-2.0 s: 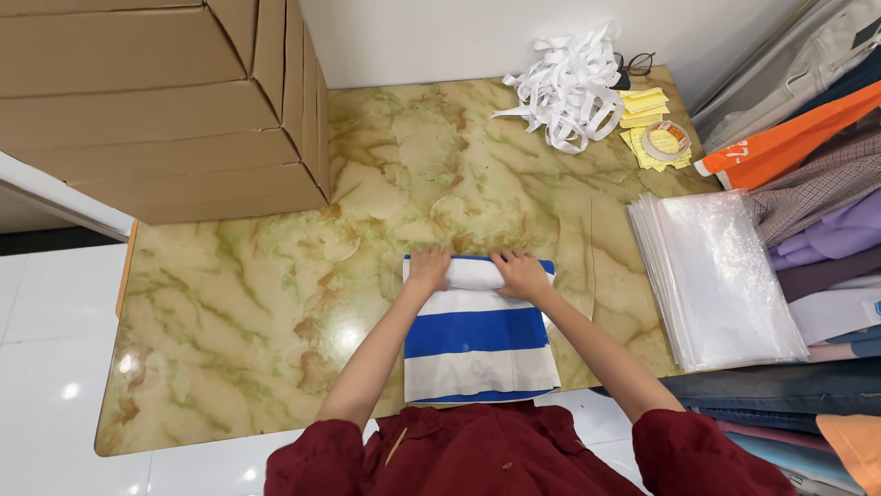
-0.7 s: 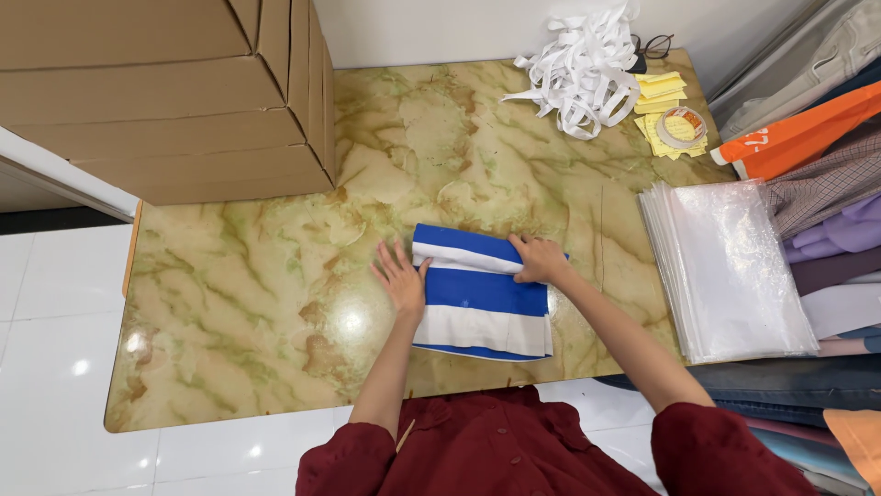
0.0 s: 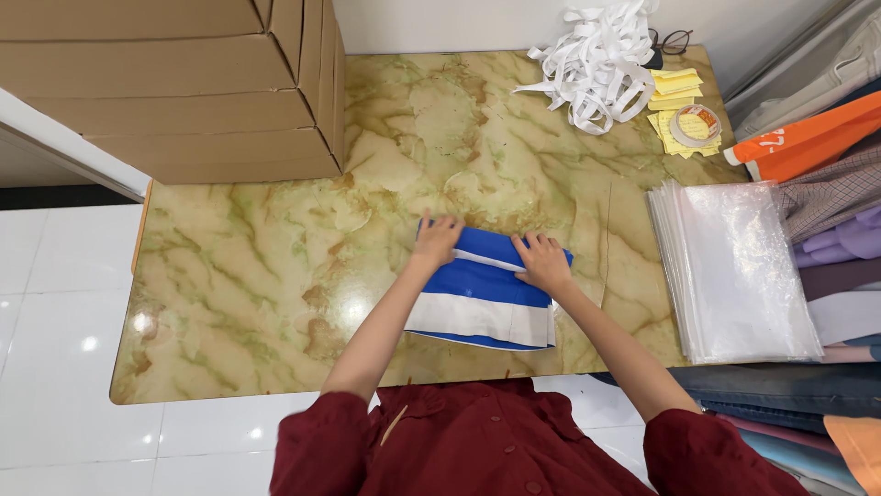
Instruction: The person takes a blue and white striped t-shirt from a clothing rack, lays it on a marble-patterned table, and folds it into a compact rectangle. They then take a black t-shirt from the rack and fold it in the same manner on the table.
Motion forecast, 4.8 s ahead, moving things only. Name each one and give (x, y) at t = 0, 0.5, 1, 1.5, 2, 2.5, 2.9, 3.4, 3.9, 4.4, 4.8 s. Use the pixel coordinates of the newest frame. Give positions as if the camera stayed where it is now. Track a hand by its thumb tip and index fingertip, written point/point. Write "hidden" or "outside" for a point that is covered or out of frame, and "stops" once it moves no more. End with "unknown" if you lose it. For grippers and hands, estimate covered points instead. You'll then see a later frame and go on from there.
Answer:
blue and white striped t-shirt: (486, 287) (493, 284) (499, 274) (497, 275) (502, 277) (508, 278) (506, 281) (510, 280) stops
left hand: (453, 254)/(463, 221) (459, 259)/(470, 229) (459, 260)/(451, 226) (444, 265)/(410, 236) (462, 268)/(468, 235) (455, 280)/(421, 243) (422, 263)/(389, 247) (494, 292)/(498, 253) (501, 293)/(504, 244) (504, 278)/(501, 243) (496, 296)/(500, 257)
right hand: (518, 273)/(512, 235) (509, 276)/(503, 238) (521, 277)/(516, 239) (535, 277)/(524, 240) (528, 282)/(523, 243) (536, 287)/(519, 250) (525, 285)/(515, 255) (530, 297)/(519, 254) (526, 284)/(525, 245) (523, 287)/(524, 249) (528, 292)/(520, 254)

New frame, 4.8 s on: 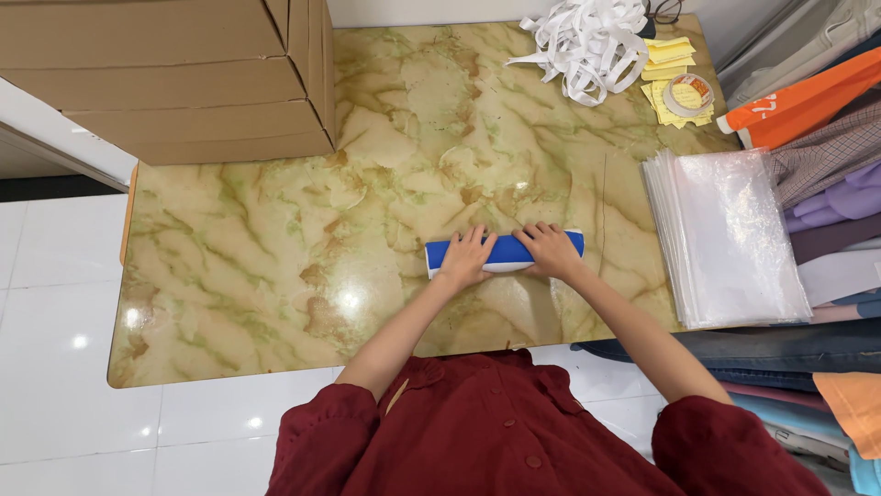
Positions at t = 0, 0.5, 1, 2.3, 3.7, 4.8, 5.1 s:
blue and white striped t-shirt: (504, 252) (464, 179) (385, 94) (356, 83) stops
left hand: (491, 276)/(494, 236) (448, 218)/(424, 202) (395, 143)/(367, 133) (416, 138)/(414, 135) outside outside outside
right hand: (523, 270)/(514, 234) (491, 184)/(494, 136) (481, 185)/(480, 154) (493, 147)/(493, 132) outside outside outside

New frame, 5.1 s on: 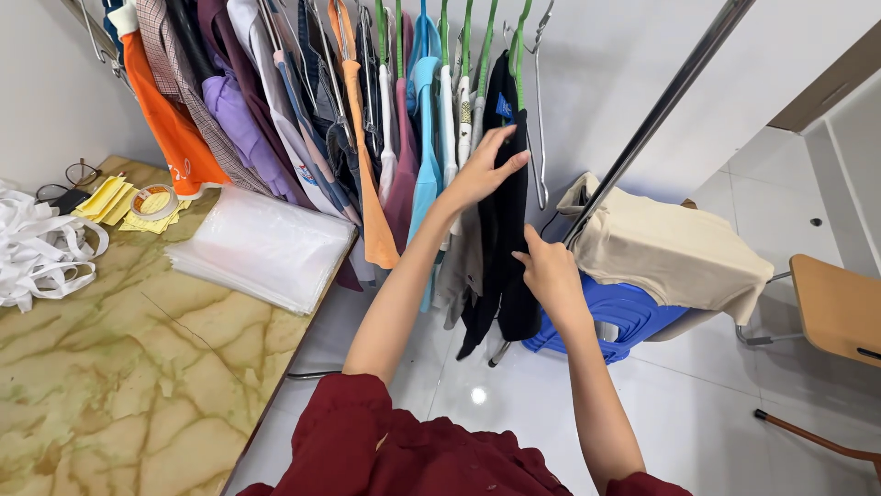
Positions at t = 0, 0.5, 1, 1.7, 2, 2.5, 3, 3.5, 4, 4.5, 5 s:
black t-shirt: (504, 234) (481, 266) (474, 316) (383, 386) (320, 417) outside outside outside outside outside outside
left hand: (529, 154)/(517, 125) (499, 193)/(492, 197) (475, 250)/(458, 261) (359, 306)/(346, 294) (308, 338)/(299, 324) (235, 448)/(220, 449) outside outside outside outside outside
right hand: (520, 253)/(527, 228) (495, 257)/(500, 235) (494, 254)/(494, 267) (392, 319)/(409, 309) (343, 330)/(356, 322) (249, 430)/(236, 431) (269, 399)/(258, 414) (309, 433)/(330, 427) (267, 463)/(287, 460) outside (285, 410)/(287, 403)

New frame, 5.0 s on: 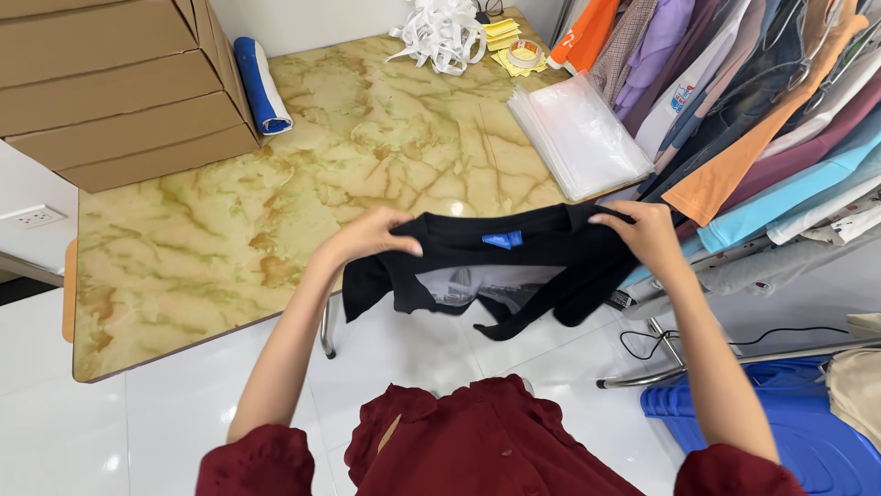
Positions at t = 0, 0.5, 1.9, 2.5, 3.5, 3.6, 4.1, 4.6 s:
black t-shirt: (493, 269) (494, 257) (479, 282) (490, 298) (474, 260) (476, 260) (461, 265) (457, 269)
left hand: (417, 252)/(411, 239) (420, 185)/(401, 193) (486, 227)/(490, 240) (511, 239)/(462, 171) (496, 217)/(480, 210) (481, 207)/(464, 201) (453, 221)/(438, 211) (388, 220)/(386, 206)
right hand: (596, 213)/(598, 211) (629, 196)/(622, 204) (511, 231)/(490, 246) (508, 250)/(493, 214) (550, 238)/(556, 227) (545, 243)/(562, 236) (535, 241)/(529, 233) (522, 225)/(520, 219)

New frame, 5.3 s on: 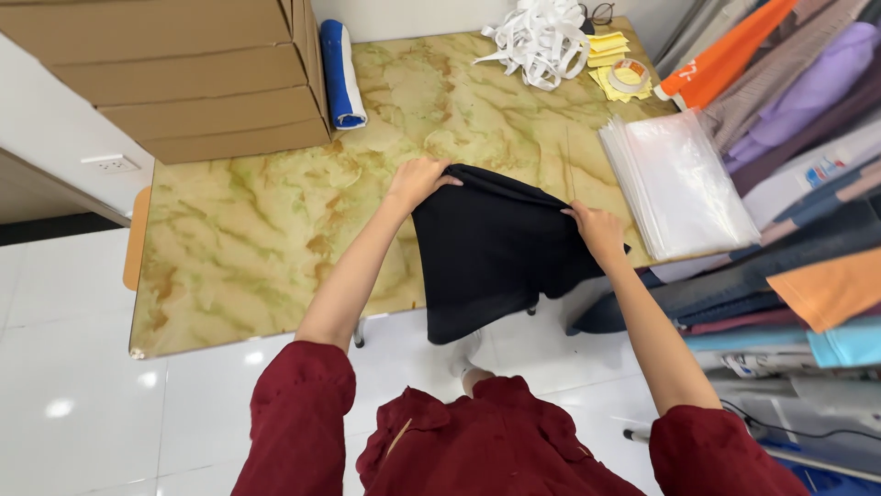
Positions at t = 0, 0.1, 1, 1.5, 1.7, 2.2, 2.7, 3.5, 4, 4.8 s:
black t-shirt: (496, 248) (496, 237) (490, 206) (493, 210) (492, 216) (488, 211) (474, 209) stops
left hand: (458, 182)/(447, 169) (457, 167)/(447, 153) (457, 147)/(453, 134) (477, 171)/(471, 151) (514, 185)/(512, 163) (507, 165)/(514, 179) (450, 179)/(445, 190) (473, 187)/(469, 167) (522, 216)/(501, 190) (418, 157)/(392, 156)
right hand: (567, 210)/(572, 210) (561, 196)/(564, 193) (538, 149)/(548, 152) (575, 160)/(581, 170) (564, 176)/(578, 185) (554, 152)/(561, 156) (486, 177)/(490, 179) (522, 183)/(518, 182) (506, 190)/(501, 174) (506, 162)/(518, 155)

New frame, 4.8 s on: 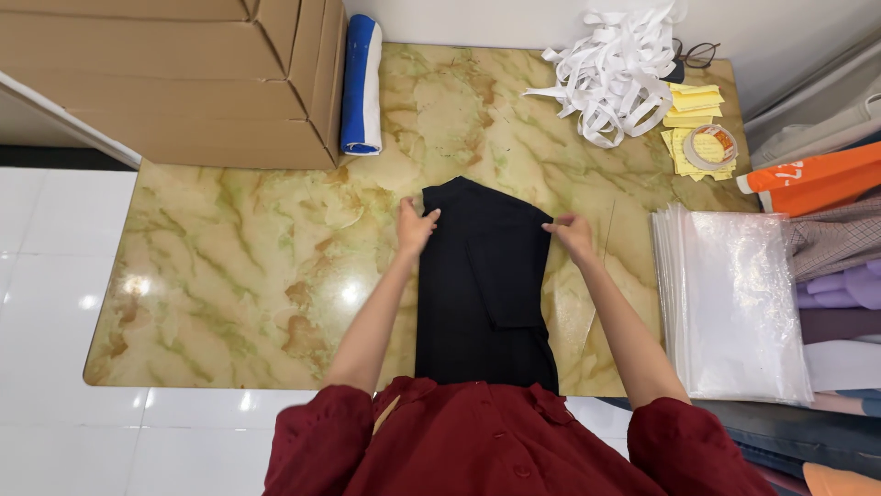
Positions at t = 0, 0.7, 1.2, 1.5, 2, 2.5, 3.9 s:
black t-shirt: (485, 282) (484, 298) stops
left hand: (438, 210)/(410, 198) (446, 221)/(453, 234) (440, 244)/(443, 237) (509, 249)/(511, 226) (505, 272)/(509, 267) (443, 255)/(444, 224) (443, 250)/(447, 217)
right hand: (541, 225)/(558, 217) (550, 243)/(543, 235) (537, 257)/(544, 243) (532, 259)/(538, 247) (531, 259)/(531, 233) (520, 259)/(522, 240) (520, 257)/(515, 227)

